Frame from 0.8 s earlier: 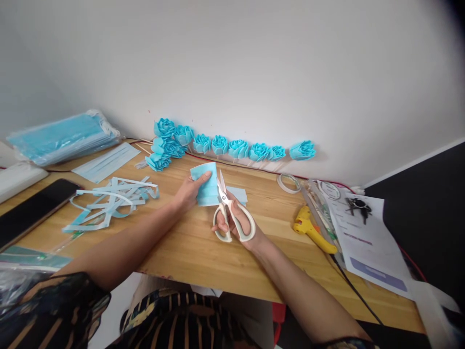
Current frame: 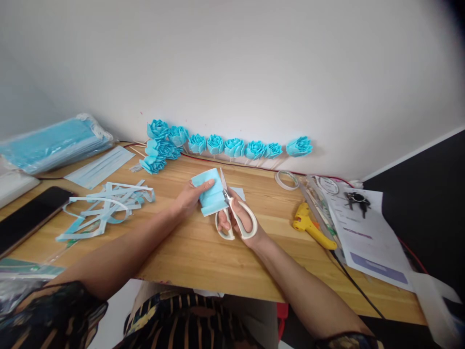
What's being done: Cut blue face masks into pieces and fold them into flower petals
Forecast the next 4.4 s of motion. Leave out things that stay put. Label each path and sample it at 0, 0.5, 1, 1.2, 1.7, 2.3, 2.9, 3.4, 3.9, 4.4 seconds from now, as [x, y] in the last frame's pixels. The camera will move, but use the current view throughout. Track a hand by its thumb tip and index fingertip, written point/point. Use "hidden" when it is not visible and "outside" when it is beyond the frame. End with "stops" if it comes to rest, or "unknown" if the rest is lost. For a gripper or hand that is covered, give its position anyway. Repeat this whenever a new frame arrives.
white-handled scissors: [232, 207] [232, 207] [231, 208] [229, 209] [230, 207] [232, 207] [232, 206] [232, 207] [244, 199] [269, 191]
blue face mask piece: [210, 192] [210, 192] [209, 190] [205, 190] [208, 194] [210, 195] [214, 197] [213, 198] [211, 195] [204, 183]
left hand: [215, 181]/[214, 184] [216, 181]/[215, 183] [214, 179]/[213, 181] [210, 174]/[210, 178] [215, 182]/[214, 186] [218, 186]/[217, 188] [220, 190]/[219, 187] [220, 192]/[219, 188] [218, 188]/[217, 187] [207, 177]/[208, 174]
right hand: [232, 198]/[217, 185] [231, 199]/[220, 183] [229, 199]/[221, 182] [228, 200]/[218, 185] [232, 199]/[216, 186] [233, 198]/[219, 182] [232, 199]/[219, 183] [231, 200]/[219, 183] [248, 191]/[231, 185] [270, 194]/[273, 180]

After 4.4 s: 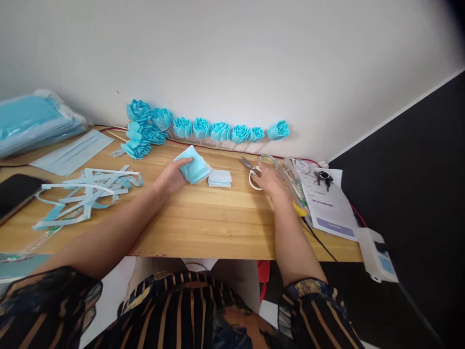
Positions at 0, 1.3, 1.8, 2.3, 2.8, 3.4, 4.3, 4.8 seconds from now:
white-handled scissors: [254, 173] [259, 180] stops
blue face mask piece: [193, 166] [204, 180] [214, 168] stops
left hand: [196, 159]/[196, 157] [211, 174]/[207, 148] [209, 166]/[203, 171] [205, 163]/[199, 167] [203, 160]/[204, 163] [202, 159]/[201, 165] [199, 158]/[194, 155] [200, 163]/[202, 160]
right hand: [255, 175]/[257, 162] [208, 167]/[207, 163] [229, 161]/[228, 164] [228, 162]/[227, 165] [228, 161]/[225, 159] [228, 161]/[230, 171] [226, 161]/[231, 157] [231, 163]/[228, 162]

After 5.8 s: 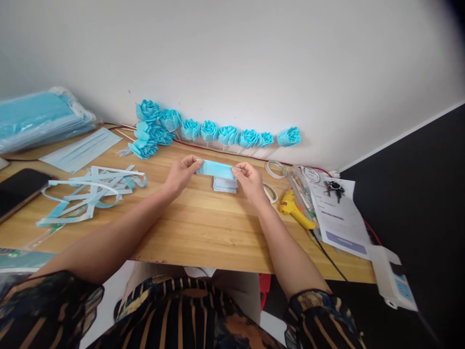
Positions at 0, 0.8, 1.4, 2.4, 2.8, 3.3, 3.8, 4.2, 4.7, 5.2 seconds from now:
blue face mask piece: [217, 170] [209, 173] [217, 186] [204, 176] [194, 172] [213, 192] [220, 185] [217, 179] [220, 181] [222, 180]
left hand: [205, 161]/[200, 168] [201, 156]/[196, 160] [216, 168]/[215, 166] [203, 160]/[214, 164] [202, 154]/[206, 165] [227, 184]/[225, 201] [219, 170]/[228, 191] [221, 179]/[219, 173] [222, 186]/[220, 179] [221, 184]/[219, 179]
right hand: [233, 168]/[235, 171] [220, 183]/[216, 178] [213, 180]/[209, 186] [206, 181]/[209, 195] [219, 175]/[216, 189] [226, 172]/[227, 177] [234, 167]/[232, 171] [242, 163]/[228, 157] [229, 169]/[230, 175] [235, 167]/[233, 170]

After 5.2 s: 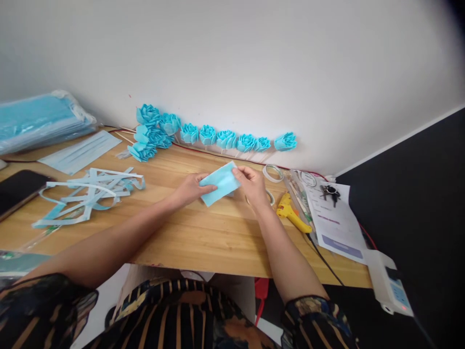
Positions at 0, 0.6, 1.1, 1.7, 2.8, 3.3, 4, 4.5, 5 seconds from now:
blue face mask piece: [219, 183] [219, 171] [220, 173] [214, 174] [204, 187] [208, 183] [212, 182] [210, 181] [215, 176]
left hand: [219, 187]/[217, 182] [208, 169]/[208, 170] [205, 167]/[207, 174] [203, 165]/[197, 164] [210, 169]/[203, 169] [211, 171]/[207, 172] [209, 167]/[214, 169] [211, 175]/[211, 166] [214, 181]/[214, 161]
right hand: [233, 171]/[230, 173] [239, 169]/[237, 167] [240, 168]/[237, 173] [227, 176]/[228, 176] [212, 187]/[203, 186] [214, 181]/[220, 193] [218, 178]/[220, 192] [213, 182]/[216, 188] [221, 178]/[220, 177]

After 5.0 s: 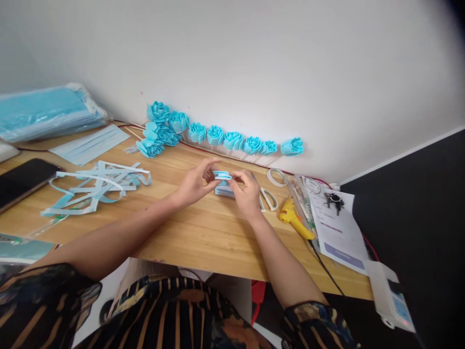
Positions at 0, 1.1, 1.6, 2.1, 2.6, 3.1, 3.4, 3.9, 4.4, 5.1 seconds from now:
left hand: [220, 181]/[222, 161] [221, 180]/[216, 186] [218, 173]/[212, 185] [223, 184]/[223, 181] [219, 175]/[213, 177] [220, 175]/[217, 173] [216, 175]/[216, 176] [220, 178]/[216, 172] [219, 182]/[222, 181] [214, 177]/[210, 183]
right hand: [227, 178]/[226, 177] [226, 179]/[228, 180] [226, 180]/[226, 181] [224, 180]/[226, 167] [228, 177]/[229, 179] [231, 176]/[229, 174] [233, 179]/[230, 179] [235, 176]/[229, 172] [221, 183]/[220, 184] [224, 181]/[223, 181]

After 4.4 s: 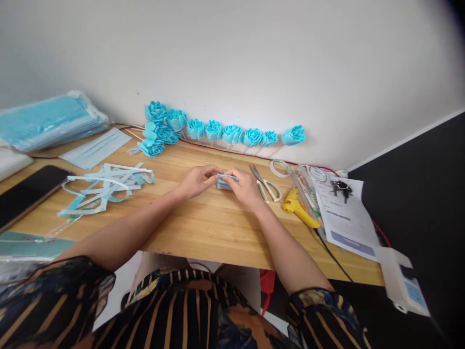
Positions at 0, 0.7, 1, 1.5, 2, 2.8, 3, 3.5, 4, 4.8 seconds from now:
blue face mask piece: [222, 177] [220, 173] [221, 174] [224, 174] [222, 173] [223, 172] [225, 172] [223, 172] [214, 168] [216, 181]
left hand: [219, 177]/[222, 175] [215, 172]/[211, 178] [217, 174]/[211, 181] [215, 176]/[222, 171] [216, 173]/[219, 171] [215, 167]/[213, 160] [221, 176]/[220, 170] [222, 176]/[224, 169] [208, 158]/[208, 161] [215, 164]/[218, 168]
right hand: [222, 177]/[221, 179] [225, 175]/[224, 175] [226, 173]/[224, 172] [232, 172]/[228, 166] [235, 167]/[228, 163] [233, 167]/[230, 174] [233, 167]/[229, 175] [229, 170]/[224, 169] [226, 173]/[222, 164] [221, 177]/[222, 182]

